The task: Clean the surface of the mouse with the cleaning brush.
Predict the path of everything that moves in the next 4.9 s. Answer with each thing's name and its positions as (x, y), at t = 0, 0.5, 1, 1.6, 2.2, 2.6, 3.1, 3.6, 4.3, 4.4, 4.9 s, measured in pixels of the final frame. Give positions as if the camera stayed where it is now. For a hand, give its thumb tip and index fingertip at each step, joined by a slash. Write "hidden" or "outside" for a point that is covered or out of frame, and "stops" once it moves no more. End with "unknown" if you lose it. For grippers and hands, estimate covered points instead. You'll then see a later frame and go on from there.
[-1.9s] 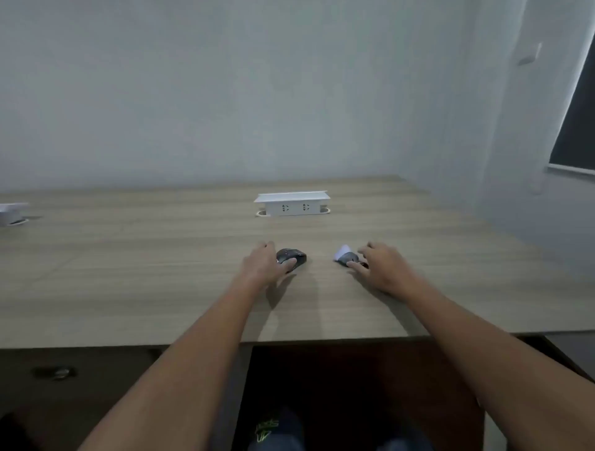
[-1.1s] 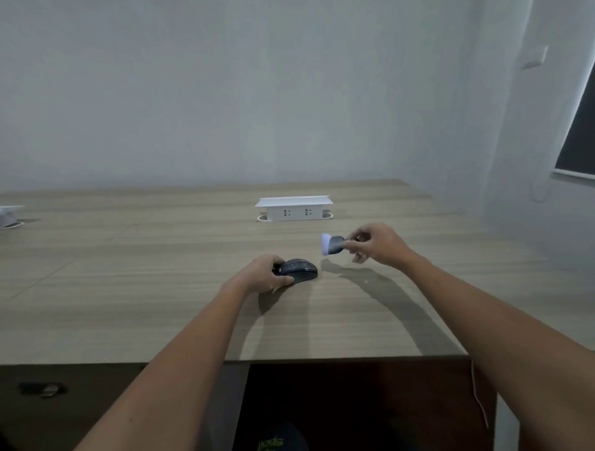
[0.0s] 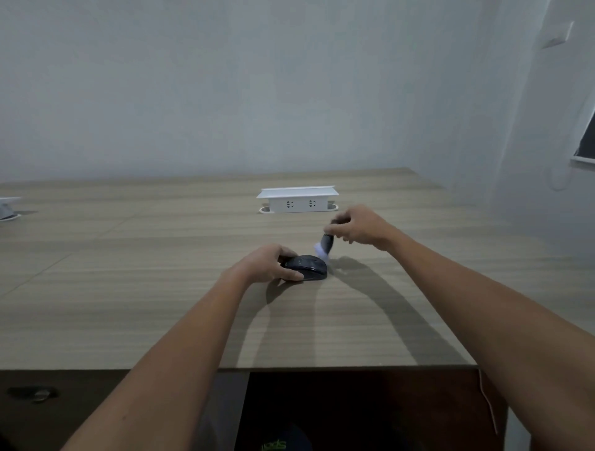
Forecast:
dark-handled cleaning brush with white bristles: (327, 241) (339, 249) (319, 244) (323, 248) (328, 252) (344, 253) (331, 251) (332, 243) (324, 245) (336, 245) (335, 250)
right hand: (326, 229)/(331, 236) (333, 239)/(336, 243) (322, 235)/(327, 241) (332, 240)/(332, 247) (336, 244)/(338, 252) (340, 245)/(341, 251) (335, 243)/(340, 251) (334, 235)/(341, 242) (330, 239)/(335, 244) (336, 239)/(340, 244) (338, 242)/(342, 249)

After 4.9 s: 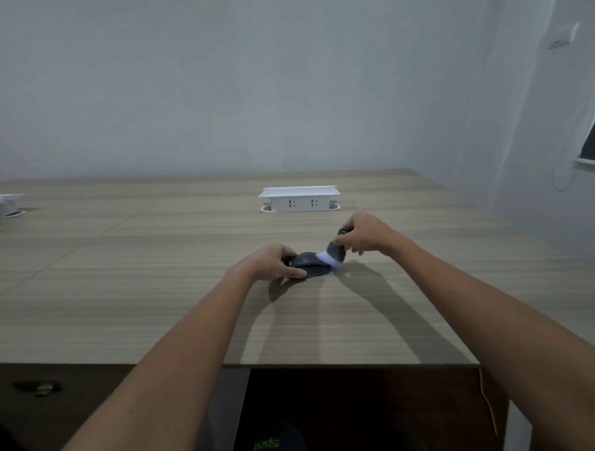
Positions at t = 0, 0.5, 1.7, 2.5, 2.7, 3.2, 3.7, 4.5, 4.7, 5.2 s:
dark-handled cleaning brush with white bristles: (337, 249) (329, 250) (332, 258) (328, 257) (335, 252) (323, 263) (330, 252) (333, 251) (323, 261) (328, 251)
left hand: (304, 273)/(300, 272) (307, 256)/(300, 260) stops
right hand: (339, 242)/(343, 249) (332, 243)/(335, 249) (331, 253)/(329, 257) (329, 249)/(326, 252) (333, 246)/(332, 249) (324, 255)/(322, 259) (331, 243)/(335, 252) (332, 244)/(339, 253) (325, 252)/(329, 262) (331, 242)/(338, 256)

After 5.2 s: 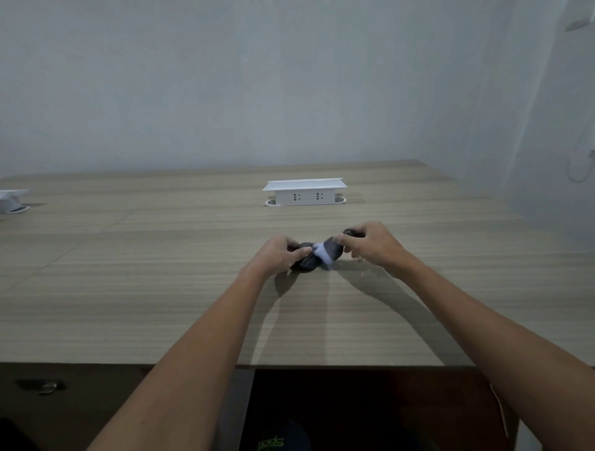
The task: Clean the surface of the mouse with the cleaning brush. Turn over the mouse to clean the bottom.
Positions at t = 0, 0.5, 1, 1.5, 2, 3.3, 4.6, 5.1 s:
black computer mouse: (306, 258) (309, 257) (314, 261) (312, 262) (313, 263) (325, 265) stops
dark-handled cleaning brush with white bristles: (335, 246) (345, 243) (332, 241) (334, 241) (332, 235) (336, 241) (338, 235) (357, 240)
left hand: (309, 249)/(305, 260) (309, 248)/(306, 258) (306, 239)/(299, 262) (305, 273)/(310, 238) (306, 275)/(313, 251) (321, 277)/(317, 256) stops
right hand: (339, 237)/(345, 251) (348, 237)/(358, 248) (336, 234)/(342, 243) (336, 233)/(341, 240) (331, 228)/(334, 233) (338, 232)/(349, 240) (341, 226)/(343, 231) (350, 225)/(353, 229)

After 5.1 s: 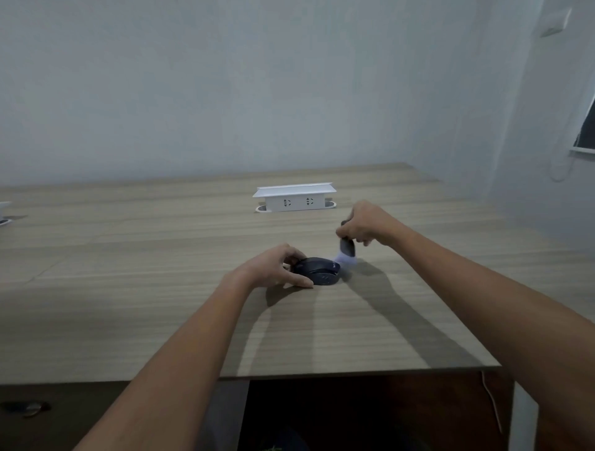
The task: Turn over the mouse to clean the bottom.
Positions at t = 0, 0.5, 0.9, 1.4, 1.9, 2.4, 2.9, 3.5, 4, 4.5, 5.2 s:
dark-handled cleaning brush with white bristles: (347, 245) (336, 246) (351, 251) (341, 251) (344, 250) (352, 252) (344, 260) (343, 251) (330, 248) (342, 252) (335, 254)
left hand: (313, 285)/(308, 265) (314, 284)/(308, 262) (314, 284)/(307, 263) (319, 274)/(302, 262) (306, 262)/(311, 255) (307, 259)/(309, 251) (306, 259)/(309, 251) (303, 256)/(307, 250) (305, 258)/(313, 253) (304, 259)/(310, 251) (304, 258)/(308, 251)
right hand: (340, 231)/(343, 235) (341, 238)/(344, 237) (349, 239)/(353, 245) (343, 244)/(344, 250) (348, 242)/(345, 244) (353, 246)/(348, 248) (343, 253)/(345, 258) (340, 246)/(337, 248) (333, 239)/(336, 246) (342, 247)/(338, 248) (330, 251)/(331, 254)

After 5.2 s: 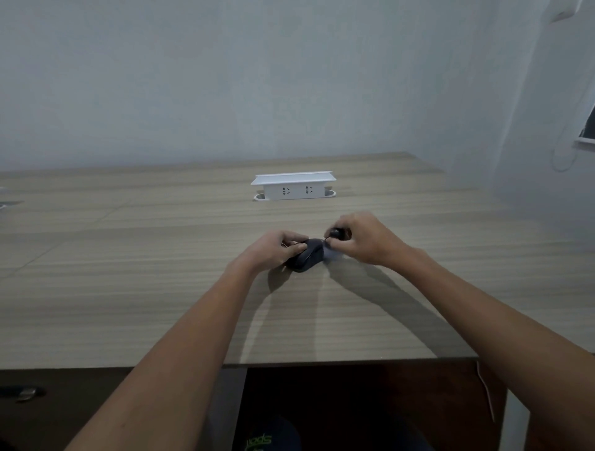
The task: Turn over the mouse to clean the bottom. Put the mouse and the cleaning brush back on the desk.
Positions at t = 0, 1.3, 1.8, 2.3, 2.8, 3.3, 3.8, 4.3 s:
dark-handled cleaning brush with white bristles: (334, 243) (327, 249) (331, 255) (326, 251) (334, 252) (327, 249) (350, 236) (352, 247)
left hand: (302, 246)/(307, 239) (291, 273)/(309, 240) (292, 274)/(308, 241) (291, 273)/(304, 242) (287, 271)/(291, 246) (286, 270)/(290, 248) (293, 266)/(281, 255) (302, 262)/(281, 254)
right hand: (328, 239)/(329, 243) (326, 244)/(325, 245) (332, 251)/(327, 249) (326, 248)/(321, 247) (334, 248)/(330, 251) (327, 242)/(323, 243) (353, 237)/(347, 233) (352, 261)/(346, 247)

